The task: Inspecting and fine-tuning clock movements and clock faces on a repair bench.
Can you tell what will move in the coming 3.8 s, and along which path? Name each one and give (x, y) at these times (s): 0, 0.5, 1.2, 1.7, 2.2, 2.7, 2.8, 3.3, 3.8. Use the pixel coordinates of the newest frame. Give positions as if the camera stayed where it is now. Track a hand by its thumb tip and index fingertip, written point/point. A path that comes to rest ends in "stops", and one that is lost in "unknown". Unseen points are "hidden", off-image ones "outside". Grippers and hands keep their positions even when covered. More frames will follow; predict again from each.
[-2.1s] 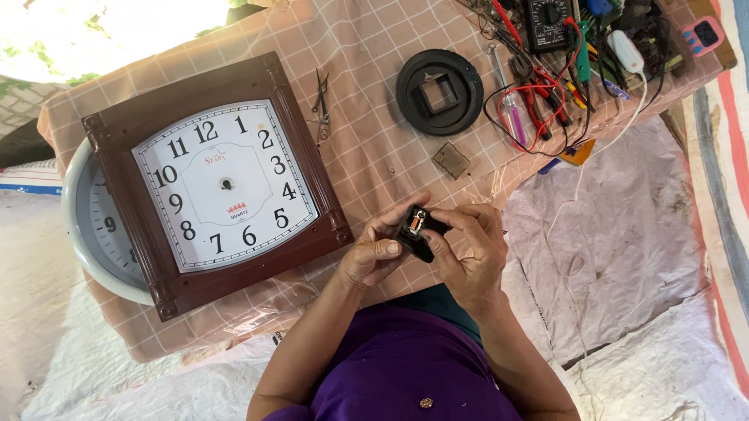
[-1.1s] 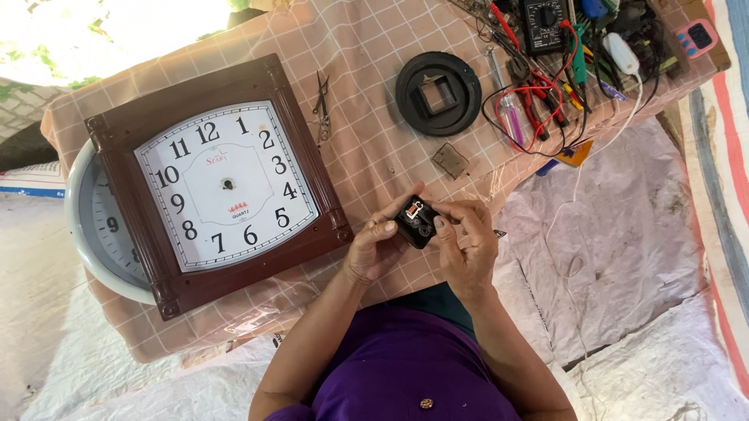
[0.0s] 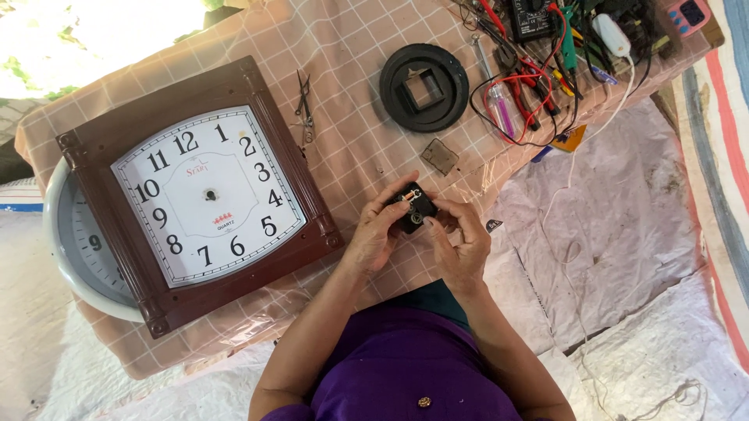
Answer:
small black clock movement: (412, 207) (410, 206) (408, 207) (410, 211) (408, 211) (405, 210) (404, 208) (400, 196) (401, 196)
smoky translucent plastic cover: (440, 156) (440, 156) (440, 156) (440, 156) (440, 156) (440, 156) (440, 156) (439, 153) (441, 173)
right hand: (426, 214)/(435, 197) (432, 213)/(435, 199) (425, 227)/(422, 218) (422, 220)/(430, 207) (423, 221)/(429, 204) (423, 219)/(428, 204) (438, 211)/(439, 200) (439, 172)/(452, 144) (440, 187)/(453, 166)

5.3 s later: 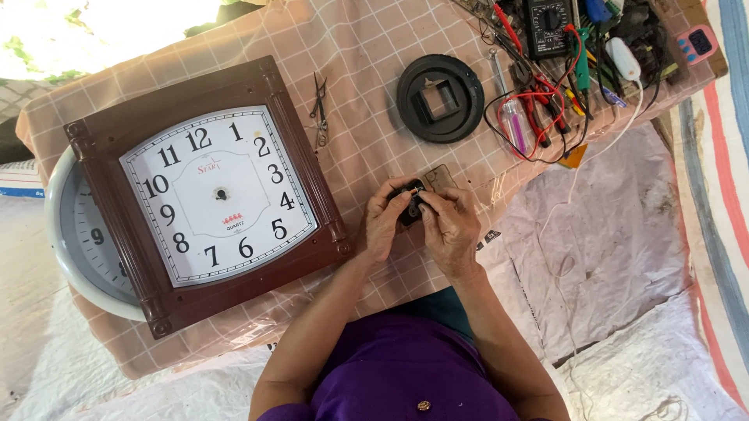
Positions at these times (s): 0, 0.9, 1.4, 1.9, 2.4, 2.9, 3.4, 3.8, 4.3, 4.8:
small black clock movement: (410, 201) (408, 201) (409, 200) (407, 199) (408, 198) (405, 198) (409, 201) (411, 200) (436, 189) (452, 135)
left hand: (410, 190)/(418, 178) (405, 190)/(413, 179) (406, 190)/(414, 177) (405, 187)/(412, 177) (410, 187)/(412, 179) (414, 194)/(415, 181) (407, 191)/(409, 181) (410, 221)/(406, 177) (446, 217)/(436, 171) (454, 155)/(446, 111)
right hand: (423, 202)/(420, 191) (417, 199)/(419, 185) (415, 202)/(422, 182) (415, 205)/(418, 184) (416, 206)/(422, 183) (442, 197)/(451, 177) (412, 212)/(415, 185) (416, 209)/(423, 182) (443, 200)/(449, 170) (463, 144)/(470, 117)

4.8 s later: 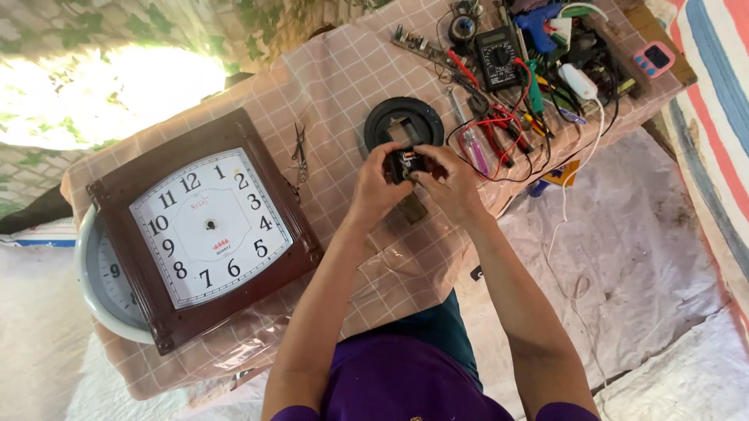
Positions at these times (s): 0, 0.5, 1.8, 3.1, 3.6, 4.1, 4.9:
small black clock movement: (405, 165) (400, 138) (398, 133) stops
left hand: (409, 182)/(398, 145) (400, 152)/(389, 120) (406, 144)/(392, 117) (404, 147)/(393, 124) (404, 145)/(392, 120) (404, 147)/(390, 115) (403, 147)/(391, 114)
right hand: (414, 171)/(416, 148) (403, 142)/(405, 119) (408, 141)/(401, 133) (409, 140)/(401, 119) (409, 139)/(400, 124) (409, 141)/(402, 116) (413, 148)/(400, 132)

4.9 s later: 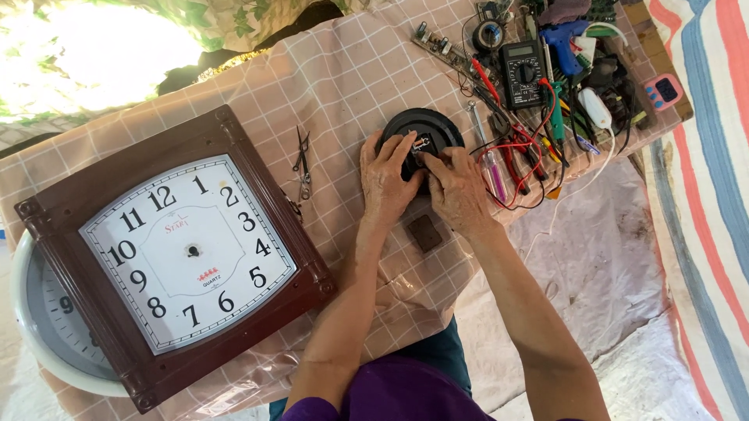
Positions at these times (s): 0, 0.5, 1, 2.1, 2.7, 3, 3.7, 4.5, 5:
smoky translucent plastic cover: (425, 234) (425, 234) (425, 234) (425, 234) (427, 228) (432, 230) (447, 166) (422, 164) (438, 151)
left hand: (420, 169)/(413, 134) (423, 166)/(415, 137) (421, 167)/(412, 133) (425, 163)/(406, 129) (424, 165)/(403, 128) (421, 167)/(405, 128) (420, 153)/(411, 127) (413, 155)/(416, 138) (419, 174)/(401, 123)
right hand: (433, 173)/(422, 155) (444, 170)/(436, 148) (440, 171)/(422, 156) (441, 176)/(428, 161) (425, 243)/(436, 216) (429, 243)/(432, 218) (444, 173)/(450, 161) (423, 182)/(431, 157) (430, 170)/(445, 144)

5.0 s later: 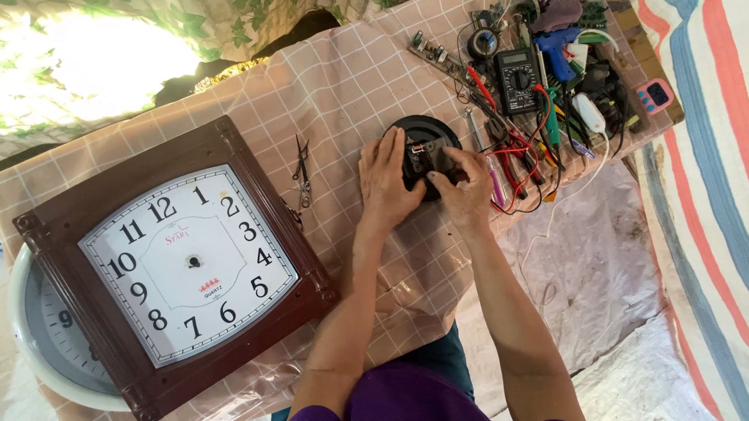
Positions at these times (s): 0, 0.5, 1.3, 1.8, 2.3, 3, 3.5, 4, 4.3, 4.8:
smoky translucent plastic cover: (439, 157) (434, 156) (435, 158) (449, 164) (435, 203) (432, 209) stops
left hand: (420, 179)/(402, 129) (416, 177)/(402, 136) (425, 174)/(409, 141) (423, 170)/(406, 138) (425, 169)/(407, 138) (427, 175)/(415, 142) (430, 176)/(415, 141) (432, 179)/(423, 147) stops
right hand: (432, 176)/(446, 149) (432, 175)/(443, 148) (434, 179)/(438, 152) (443, 182)/(454, 157) (426, 219)/(437, 196) (434, 164)/(443, 146) (442, 184)/(454, 167) (439, 161)/(447, 145) stops

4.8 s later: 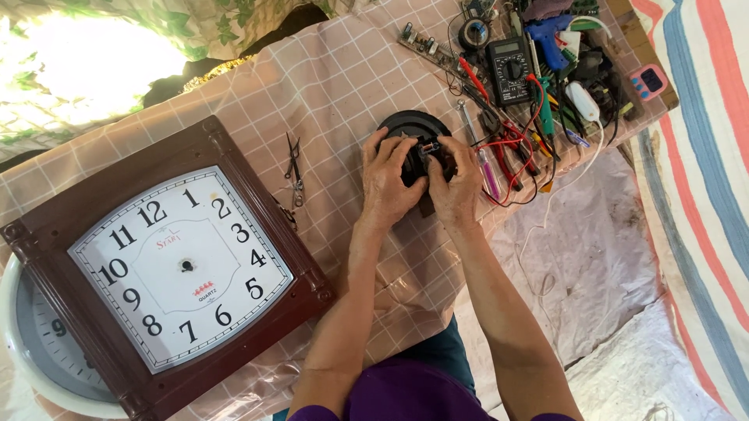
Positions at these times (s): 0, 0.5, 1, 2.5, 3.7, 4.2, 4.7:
smoky translucent plastic cover: (427, 205) (427, 205) (427, 205) (450, 181) (425, 150) stops
left hand: (424, 175)/(415, 140) (425, 174)/(416, 141) (426, 172)/(414, 139) (424, 170)/(406, 136) (419, 167)/(405, 139) (413, 170)/(405, 137) (405, 151)/(404, 136)
right hand: (432, 156)/(442, 137) (434, 155)/(440, 138) (434, 158)/(447, 139) (436, 195)/(460, 172) (418, 163)/(433, 140) stops

